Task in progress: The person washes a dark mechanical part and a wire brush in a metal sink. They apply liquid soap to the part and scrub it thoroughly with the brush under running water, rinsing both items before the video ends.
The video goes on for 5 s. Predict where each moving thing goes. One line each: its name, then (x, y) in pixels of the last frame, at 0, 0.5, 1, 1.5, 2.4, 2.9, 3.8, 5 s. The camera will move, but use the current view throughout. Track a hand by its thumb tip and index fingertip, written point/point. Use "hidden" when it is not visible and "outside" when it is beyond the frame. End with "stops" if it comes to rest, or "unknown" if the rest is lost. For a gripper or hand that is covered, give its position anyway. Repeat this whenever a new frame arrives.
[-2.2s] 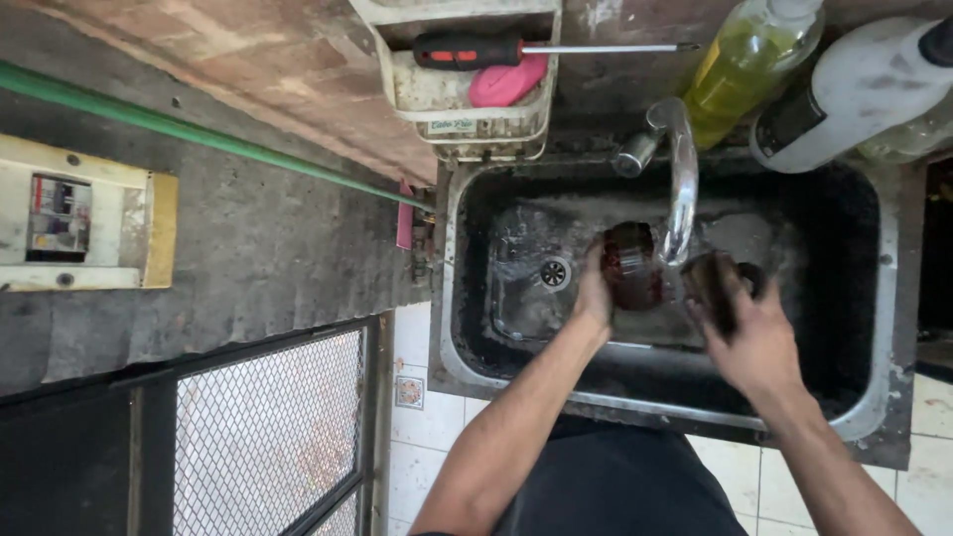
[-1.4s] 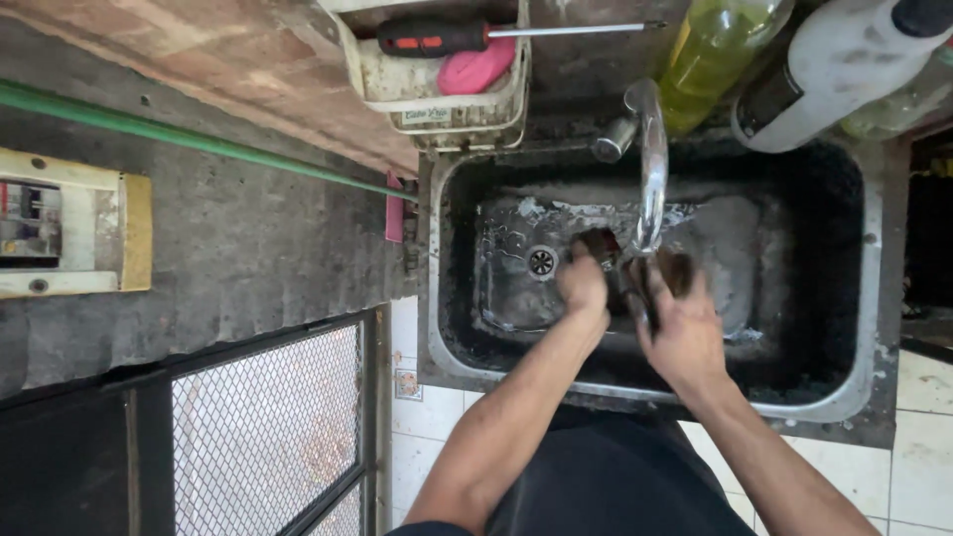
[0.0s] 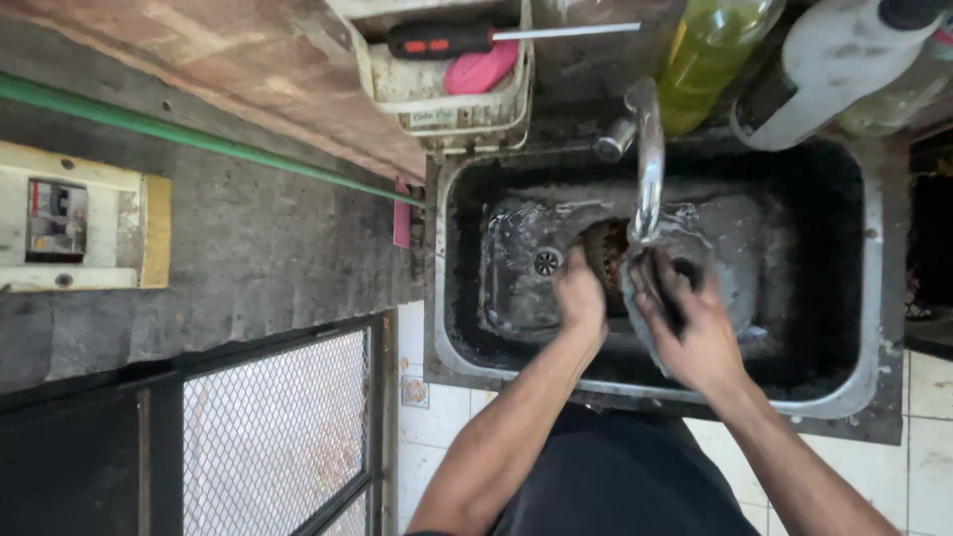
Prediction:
dark metal stator ring with copper windings: (605, 256) (599, 249) (595, 241) (595, 231) (593, 264) (598, 250) (590, 247) (618, 227)
wooden scrub brush: (655, 301) (653, 300) (658, 299) (659, 270) (714, 328) (646, 294) (696, 311) (673, 271)
left hand: (577, 249)/(597, 246) (575, 245)/(588, 249) (573, 235)/(590, 236) (571, 235)/(592, 237) (568, 241)/(590, 244) (562, 229)/(581, 233) (580, 221)/(576, 238) (633, 202)/(618, 223)
right hand: (646, 304)/(663, 258) (636, 311)/(655, 264) (635, 337)/(644, 265) (638, 310)/(649, 254) (700, 321)/(722, 296) (637, 329)/(655, 254) (701, 315)/(698, 299) (644, 308)/(647, 265)

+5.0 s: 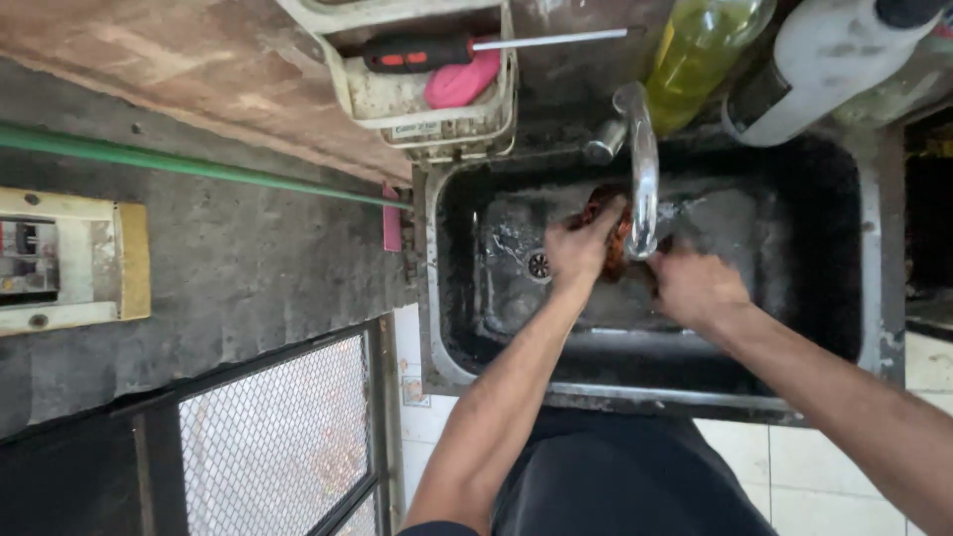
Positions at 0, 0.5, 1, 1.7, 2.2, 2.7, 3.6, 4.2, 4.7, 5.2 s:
dark metal stator ring with copper windings: (606, 231) (596, 238) (598, 237) (600, 247) (605, 253) (601, 267) (593, 260) (602, 251) (587, 254) (574, 243)
wooden scrub brush: (664, 271) (657, 268) (639, 283) (616, 305) (608, 312) (617, 318) (667, 294) (641, 277) (671, 293) (691, 285)
left hand: (620, 206)/(606, 226) (611, 207)/(606, 222) (611, 217)/(598, 224) (592, 246)/(595, 243) (585, 254)/(597, 245) (591, 253)/(589, 259) (576, 223)/(567, 240) (587, 217)/(565, 243) (578, 207)/(558, 238) (561, 230)/(561, 239)
right hand: (637, 311)/(638, 266) (662, 281)/(661, 270) (655, 308)/(639, 271) (612, 326)/(613, 281) (616, 327)/(618, 284) (628, 333)/(620, 286) (681, 354)/(675, 265) (642, 315)/(611, 271) (701, 314)/(662, 267) (700, 334)/(710, 273)

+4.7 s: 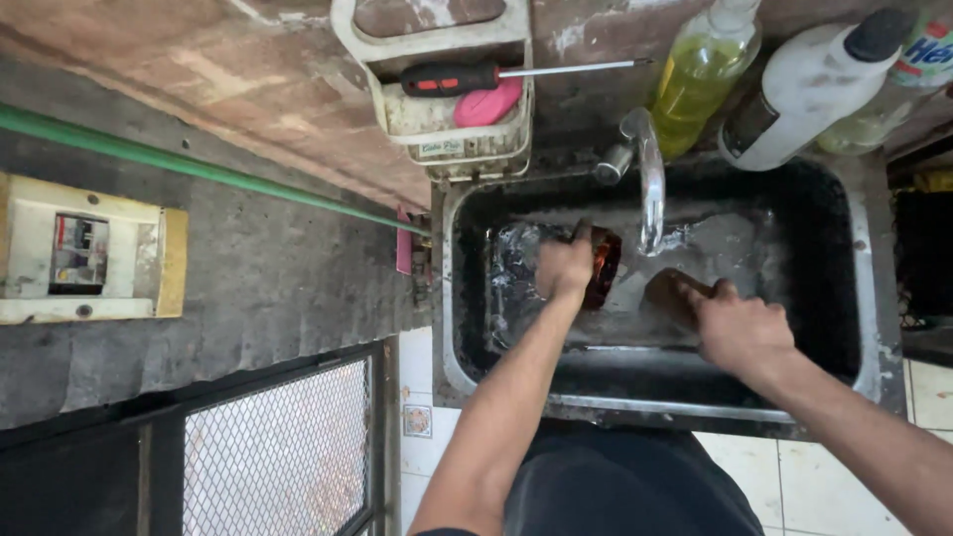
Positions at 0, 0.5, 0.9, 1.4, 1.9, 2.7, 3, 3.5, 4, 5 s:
dark metal stator ring with copper windings: (599, 266) (586, 257) (606, 277) (605, 271) (583, 283) (599, 297) (603, 273) (601, 292) (593, 285) (596, 258)
wooden scrub brush: (681, 302) (699, 297) (656, 289) (656, 277) (736, 276) (705, 284) (719, 302) (648, 292) (687, 305) (651, 283)
left hand: (590, 221)/(570, 251) (574, 243)/(573, 254) (583, 235)/(575, 257) (580, 231)/(569, 239) (561, 228)/(556, 245) (592, 250)/(586, 263) (591, 257)/(589, 271) (572, 248)/(562, 265) (572, 244)/(559, 259) (612, 299)/(593, 221)
right hand: (710, 322)/(671, 277) (709, 344)/(718, 286) (673, 309)/(632, 284) (671, 293)/(641, 281) (759, 283)/(703, 259) (754, 297)/(698, 264) (755, 348)/(714, 285) (681, 316)/(634, 287) (710, 340)/(673, 293) (666, 319)/(667, 259)

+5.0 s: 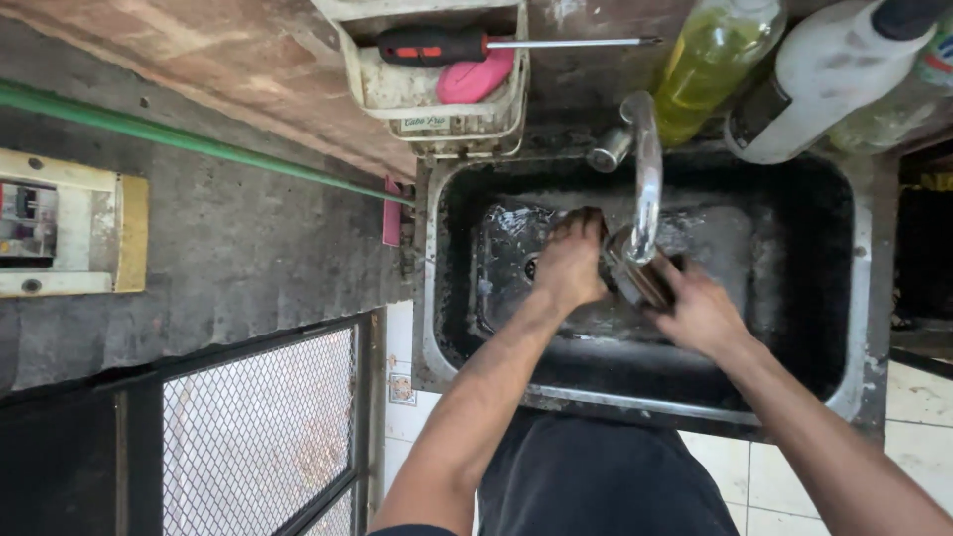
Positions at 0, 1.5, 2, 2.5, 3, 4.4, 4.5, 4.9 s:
dark metal stator ring with copper windings: (587, 247) (592, 253) (589, 256) (576, 251) (582, 271) (588, 268) (591, 274) (585, 265)
wooden scrub brush: (640, 277) (650, 258) (633, 310) (624, 264) (620, 283) (626, 300) (623, 310) (648, 301)
left hand: (600, 290)/(587, 209) (585, 296)/(593, 204) (576, 308)/(586, 219) (576, 298)/(572, 217) (580, 316)/(584, 226) (599, 318)/(600, 235) (602, 322)/(601, 236) (604, 316)/(594, 225)
right hand: (652, 315)/(660, 253) (668, 288)/(671, 250) (634, 328)/(635, 295) (647, 307)/(647, 280) (637, 296)/(602, 267) (643, 316)/(622, 267) (635, 333)/(625, 284) (652, 330)/(655, 320)

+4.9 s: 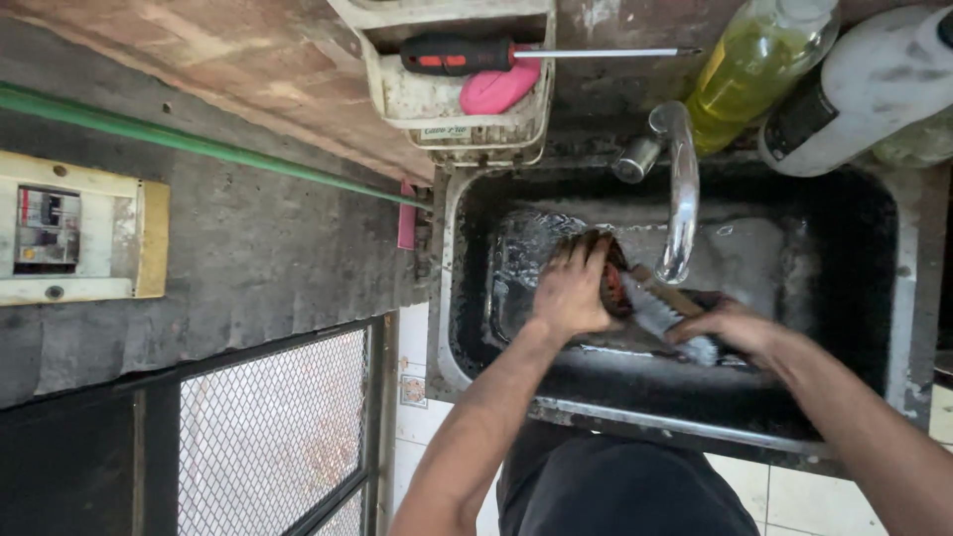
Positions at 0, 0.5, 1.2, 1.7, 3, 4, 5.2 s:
dark metal stator ring with copper windings: (606, 275) (618, 275) (598, 247) (623, 288) (597, 294) (600, 313) (607, 277)
wooden scrub brush: (670, 313) (738, 315) (745, 331) (750, 335) (763, 342) (763, 346) (732, 276)
left hand: (625, 329)/(616, 235) (631, 267)/(600, 258) (575, 232)/(598, 226) (572, 266)/(602, 254) (540, 283)/(573, 270) (554, 287)/(587, 274) (587, 269)/(596, 268)
right hand: (674, 344)/(677, 332) (737, 329)/(730, 329) (737, 344)/(738, 332) (743, 347)/(748, 337) (752, 352)/(760, 340) (756, 355)/(766, 341) (775, 302)/(721, 265)

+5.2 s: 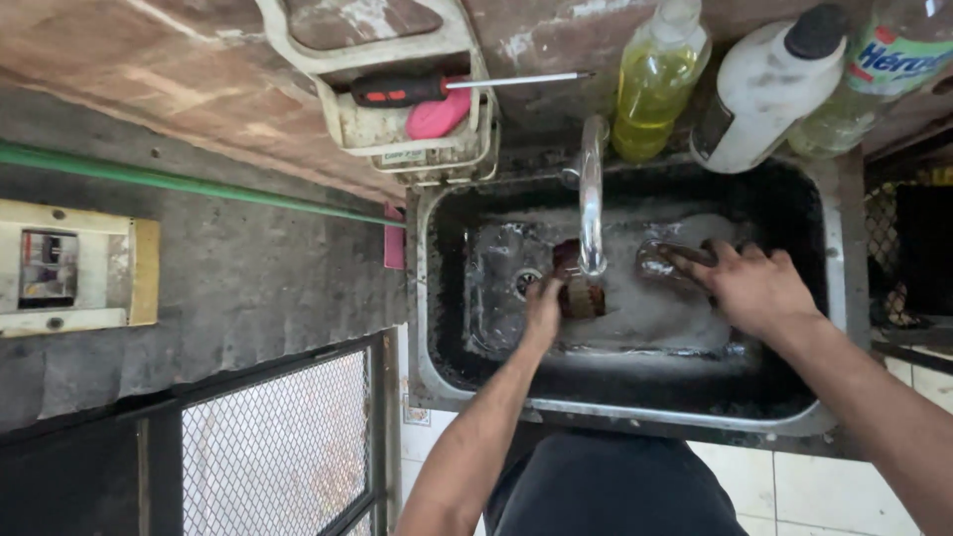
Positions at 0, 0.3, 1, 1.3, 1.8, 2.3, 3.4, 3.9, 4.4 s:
dark metal stator ring with copper windings: (579, 281) (580, 285) (560, 279) (586, 276) (607, 289) (612, 279) (605, 288) stops
wooden scrub brush: (682, 270) (697, 294) (696, 319) (633, 288) (640, 337) (688, 303) stops
left hand: (559, 275)/(569, 273) (541, 246)/(573, 251) (518, 263)/(534, 263) (569, 260)/(573, 269) (597, 251)/(587, 275) (617, 271)/(603, 269) (603, 294)/(592, 296) (590, 273)/(588, 286) (594, 282)/(588, 293)
right hand: (725, 291)/(675, 260) (738, 347)/(689, 278) (727, 365)/(704, 295) (658, 324)/(621, 295) (648, 366)/(656, 313) (702, 343)/(705, 281) (604, 187)/(582, 164) (604, 191)/(585, 160) (601, 195)/(575, 181)

